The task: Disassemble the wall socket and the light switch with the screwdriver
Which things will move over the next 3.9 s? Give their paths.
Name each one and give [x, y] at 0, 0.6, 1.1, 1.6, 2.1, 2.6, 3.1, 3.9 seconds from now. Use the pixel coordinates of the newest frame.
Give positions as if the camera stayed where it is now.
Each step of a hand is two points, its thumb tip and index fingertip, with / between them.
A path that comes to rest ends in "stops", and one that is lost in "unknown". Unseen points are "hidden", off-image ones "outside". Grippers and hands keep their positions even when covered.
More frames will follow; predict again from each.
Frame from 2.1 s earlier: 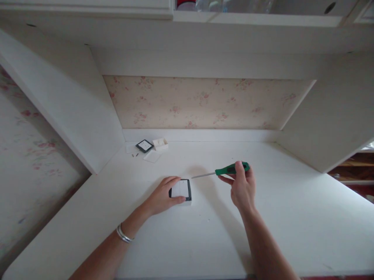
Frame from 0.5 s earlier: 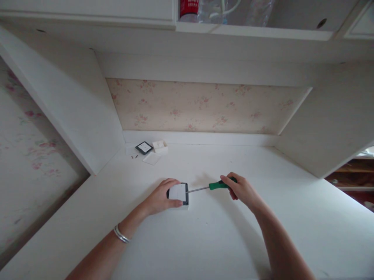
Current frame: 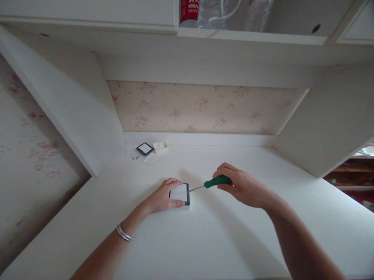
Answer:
green-handled screwdriver: [210, 184] [215, 192] [213, 198] [208, 200] [207, 200] [208, 199] [207, 188] [205, 193]
white rocker cover: [182, 193] [182, 193] [183, 192] [182, 191] [163, 171] [169, 161] [165, 159] [165, 159]
left hand: [183, 206]/[185, 185] [184, 205]/[185, 185] [184, 205]/[185, 185] [184, 202]/[183, 182] [166, 177]/[162, 166] [171, 164]/[172, 159] [177, 205]/[178, 183] [176, 204]/[177, 184]
right hand: [220, 184]/[215, 181] [225, 198]/[217, 191] [223, 209]/[213, 197] [218, 210]/[210, 199] [217, 210]/[210, 201] [219, 207]/[213, 198] [214, 183]/[215, 183] [215, 186]/[212, 189]

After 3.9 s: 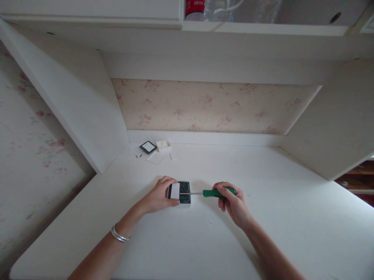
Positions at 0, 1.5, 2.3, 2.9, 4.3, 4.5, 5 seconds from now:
green-handled screwdriver: [208, 193] [205, 207] [205, 208] [205, 209] [206, 187] stops
right hand: [219, 187]/[215, 189] [215, 214]/[208, 213] [215, 215]/[206, 210] [215, 218]/[206, 212] [214, 186]/[208, 188] stops

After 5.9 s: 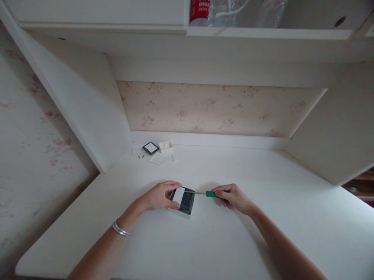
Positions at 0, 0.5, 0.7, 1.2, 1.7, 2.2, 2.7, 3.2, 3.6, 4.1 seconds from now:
green-handled screwdriver: [209, 194] [202, 191] [203, 192] [214, 190] [213, 188] [227, 178] [205, 172] [203, 173] [203, 173] [198, 174]
black and white light switch body: [183, 201] [183, 202] [183, 201] [183, 200] [183, 200] [183, 200] [189, 195] stops
white rocker cover: [178, 196] [178, 196] [177, 196] [171, 181] [172, 161] stops
left hand: [179, 209]/[182, 186] [179, 209]/[183, 188] [179, 210]/[182, 186] [171, 177]/[170, 172] [170, 161]/[169, 157] [181, 213]/[184, 186] [188, 206]/[184, 181] stops
right hand: [215, 191]/[211, 194] [207, 190]/[203, 191] [209, 190]/[206, 193] [223, 188]/[218, 191] [220, 189]/[218, 186] [233, 163]/[235, 161] [209, 146]/[208, 156] [204, 151]/[204, 159] [204, 151]/[205, 159] [195, 153]/[192, 155]

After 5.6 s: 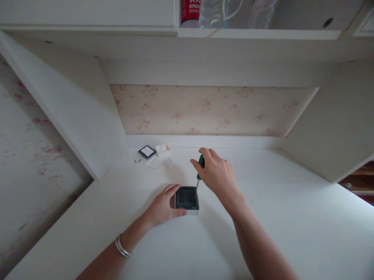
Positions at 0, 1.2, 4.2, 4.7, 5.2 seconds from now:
green-handled screwdriver: [199, 175] [199, 178] [197, 177] [196, 178] [193, 179]
black and white light switch body: [187, 199] [187, 200] [186, 198] [180, 203] [178, 205]
right hand: [194, 161]/[200, 154] [198, 162]/[194, 161] [190, 164]/[199, 161] [199, 166]/[200, 162] [190, 168]/[200, 166]

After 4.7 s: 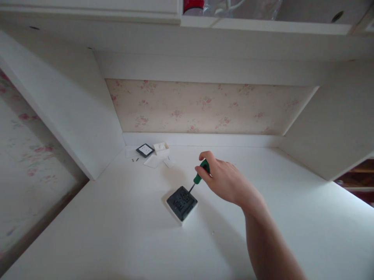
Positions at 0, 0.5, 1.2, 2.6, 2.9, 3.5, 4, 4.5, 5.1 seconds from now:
black and white light switch body: [182, 205] [180, 207] [184, 203] [186, 195] stops
right hand: [202, 166]/[202, 161] [192, 168]/[202, 166] [198, 171]/[197, 163] [202, 163]/[203, 156] [199, 158]/[205, 159] [201, 157]/[208, 159] [203, 159]/[205, 157] [203, 163]/[203, 154] [202, 163]/[201, 160]

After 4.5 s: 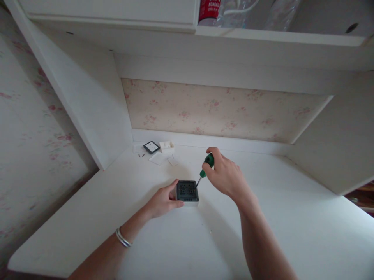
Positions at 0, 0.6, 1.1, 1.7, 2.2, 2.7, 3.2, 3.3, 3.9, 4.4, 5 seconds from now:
right hand: [206, 162]/[207, 154] [205, 161]/[205, 159] [206, 163]/[204, 156] [204, 162]/[202, 156] [199, 159]/[207, 150] [198, 159]/[199, 150] [201, 157]/[200, 153] [203, 156]/[198, 152] [207, 156]/[200, 153] [209, 157]/[199, 150] [206, 157]/[197, 151]

